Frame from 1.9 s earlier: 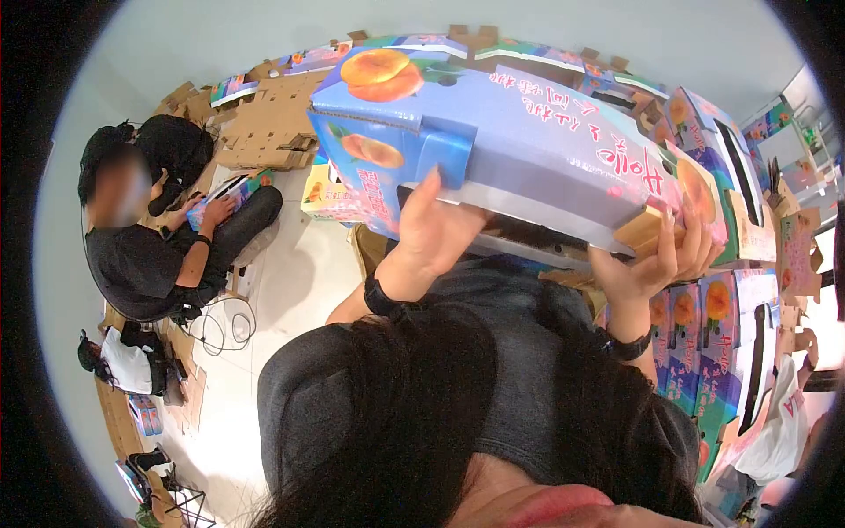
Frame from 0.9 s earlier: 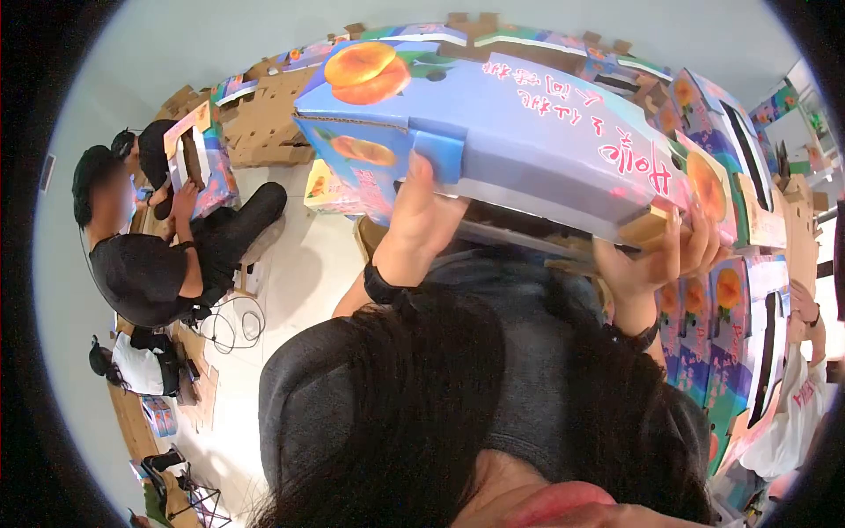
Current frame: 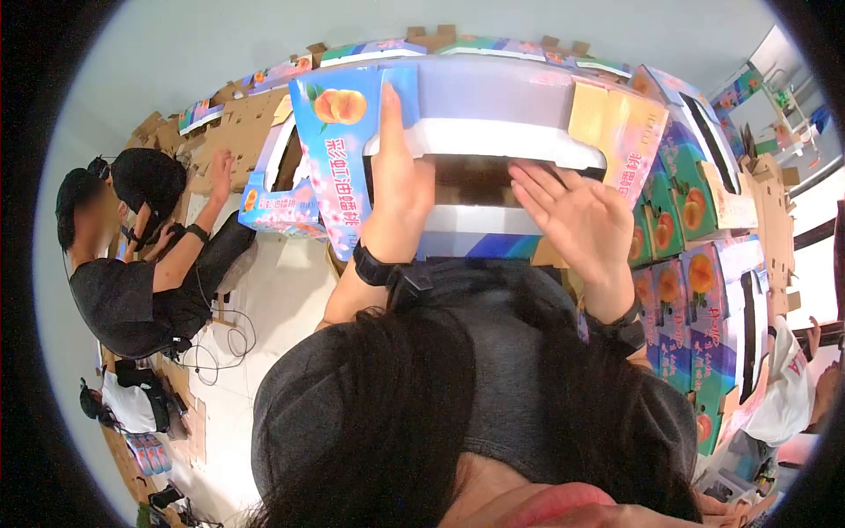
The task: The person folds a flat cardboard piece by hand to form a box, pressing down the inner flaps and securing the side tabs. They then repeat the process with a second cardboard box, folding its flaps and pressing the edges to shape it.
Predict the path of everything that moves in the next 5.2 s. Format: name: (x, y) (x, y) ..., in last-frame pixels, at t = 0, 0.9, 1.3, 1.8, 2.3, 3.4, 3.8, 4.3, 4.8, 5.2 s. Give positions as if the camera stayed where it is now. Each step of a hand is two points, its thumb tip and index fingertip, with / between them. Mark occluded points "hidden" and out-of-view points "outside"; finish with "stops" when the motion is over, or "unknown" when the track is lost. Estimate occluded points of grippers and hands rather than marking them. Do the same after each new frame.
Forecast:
peach-print cardboard box: (482, 161) (475, 123) (462, 142) (468, 122) (458, 124) (467, 105) (463, 117) (469, 101) (475, 110) (468, 114)
left hand: (383, 88)/(411, 76) (352, 109)/(385, 69) (388, 110)/(461, 109) (492, 191)/(486, 130) (476, 176)/(475, 131) (480, 170)/(480, 129) (482, 184)/(485, 138) (486, 175)/(479, 113) (355, 148)/(321, 108) (348, 175)/(357, 168)
right hand: (593, 176)/(541, 152) (624, 127)/(586, 91) (578, 66)/(558, 54) (545, 61)/(537, 58) (566, 86)/(537, 62) (503, 149)/(512, 117) (503, 145)/(511, 117) (512, 139)/(517, 112) (532, 142)/(533, 127) (570, 132)/(570, 119)

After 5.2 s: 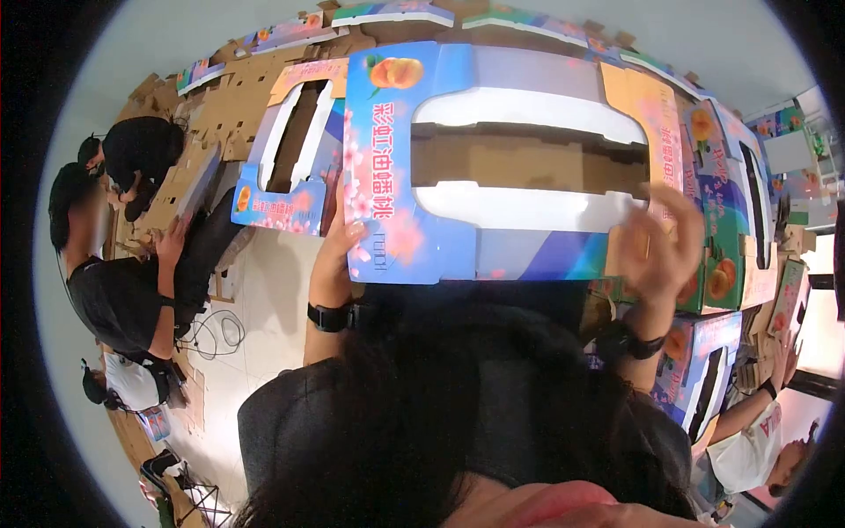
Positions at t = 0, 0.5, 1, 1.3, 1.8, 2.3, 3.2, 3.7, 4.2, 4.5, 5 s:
peach-print cardboard box: (518, 165) (517, 172) (521, 167) (520, 154) (522, 163) (520, 167) (529, 154) (528, 149) (529, 160) (692, 212) (750, 425)
left hand: (353, 223)/(364, 199) (349, 224)/(371, 214) (331, 187)/(344, 149) (238, 181)/(276, 130) (404, 186)/(345, 160) (438, 167)/(407, 138) (443, 166)/(381, 141) (441, 181)/(385, 146) (437, 188)/(391, 157) (403, 207)/(373, 150) (455, 195)/(421, 149)
right hand: (636, 215)/(643, 204) (679, 258)/(662, 248) (656, 244)/(667, 238) (641, 248)/(652, 240) (629, 258)/(638, 247) (625, 263)/(631, 248) (655, 273)/(689, 250) (548, 287)/(577, 198) (532, 264)/(545, 186) (675, 318)/(753, 263) (708, 495)/(763, 467)

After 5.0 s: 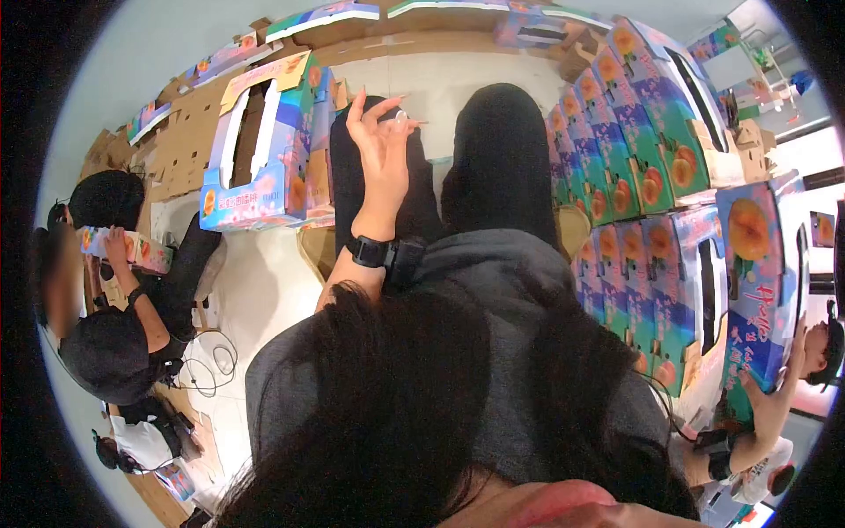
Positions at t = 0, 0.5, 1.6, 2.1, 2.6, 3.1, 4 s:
peach-print cardboard box: (766, 290) (725, 288) (723, 266) stops
peach-print cardboard box: (261, 143) (261, 143) (261, 143) (262, 130) (253, 78) (387, 27) (421, 56)
left hand: (399, 118)/(363, 90) (412, 123)/(395, 96) (262, 167)/(247, 161) (300, 170)/(246, 148) (286, 136)/(233, 110) (341, 164)/(320, 84) (466, 170)/(442, 78)
right hand: (752, 374)/(798, 323) (720, 342)/(749, 294) (419, 200)/(441, 187) (410, 213)/(453, 205) (412, 212)/(450, 202) (547, 90)/(574, 91) (460, 98)/(484, 72)

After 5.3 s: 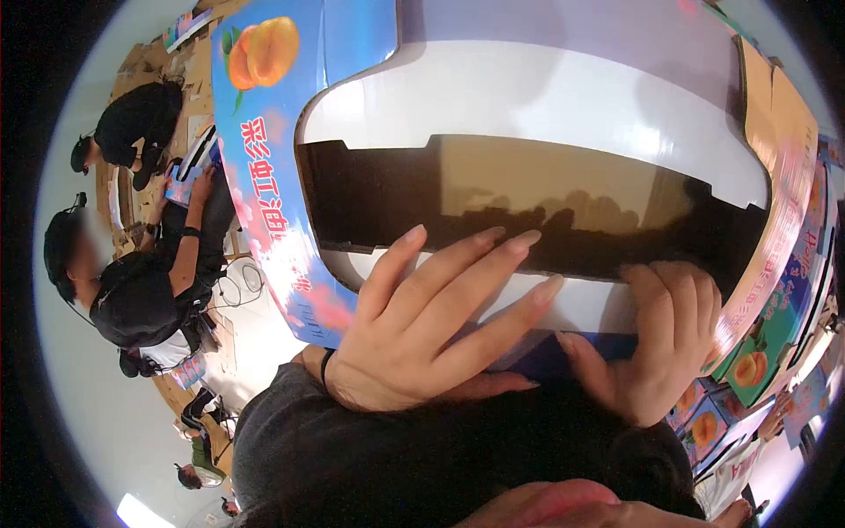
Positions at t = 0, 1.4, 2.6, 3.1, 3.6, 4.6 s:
peach-print cardboard box: (522, 198) (519, 201) (524, 208) (535, 225) (522, 420) (498, 496)
right hand: (558, 330)/(632, 269) (576, 317)/(630, 258) (581, 319)/(634, 262) (574, 307)/(631, 279) (567, 463)/(586, 484) outside

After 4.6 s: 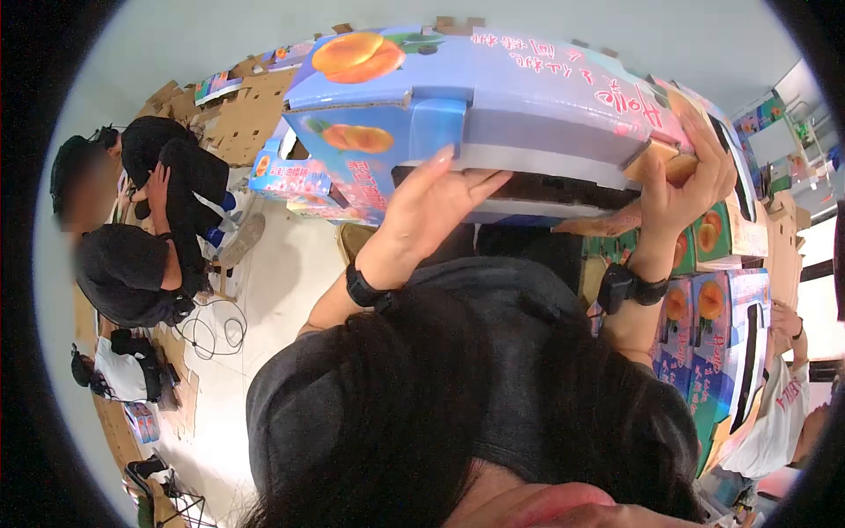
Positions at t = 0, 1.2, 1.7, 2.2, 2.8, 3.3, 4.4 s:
peach-print cardboard box: (495, 132) (513, 126) (507, 107) (513, 93) (500, 91) stops
left hand: (441, 149)/(483, 123) (396, 129)/(489, 96) (503, 181)/(498, 125) (494, 118)/(476, 112) (480, 103)/(470, 101) (481, 106)/(468, 105) (484, 122)/(472, 120)
right hand: (639, 144)/(684, 119) (644, 111)/(682, 99) (612, 44)/(633, 44) (592, 33)/(612, 37) (533, 107)/(556, 111) (608, 138)/(618, 134) (530, 131)/(549, 118)

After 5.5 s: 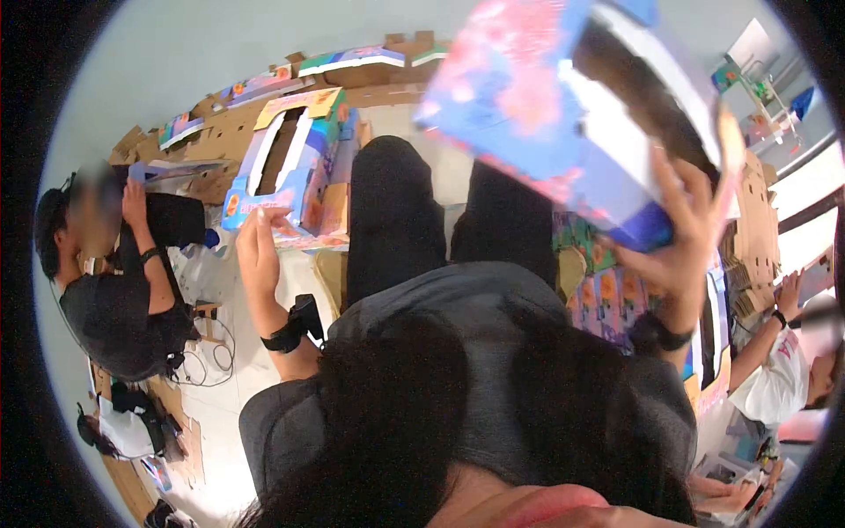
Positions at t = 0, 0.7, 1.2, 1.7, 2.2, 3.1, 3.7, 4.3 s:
peach-print cardboard box: (588, 112) (726, 318) (713, 313) (711, 317) (716, 302) stops
peach-print cardboard box: (287, 161) (287, 161) (287, 161) (287, 161) (287, 161) (287, 161) (340, 81) (308, 92)
left hand: (258, 211)/(283, 210) (331, 196)/(341, 207) (338, 199)/(345, 208) (350, 200)/(355, 208) (344, 198)/(350, 201) (309, 212)/(274, 186) (313, 192)/(274, 164) (309, 182)/(270, 165)
right hand: (617, 239)/(654, 152) (727, 370)/(761, 327) (716, 349)/(742, 316) (709, 356)/(736, 322) (718, 308)/(743, 282) (420, 260)/(450, 259) (428, 271)/(450, 262) (430, 246)/(453, 237)

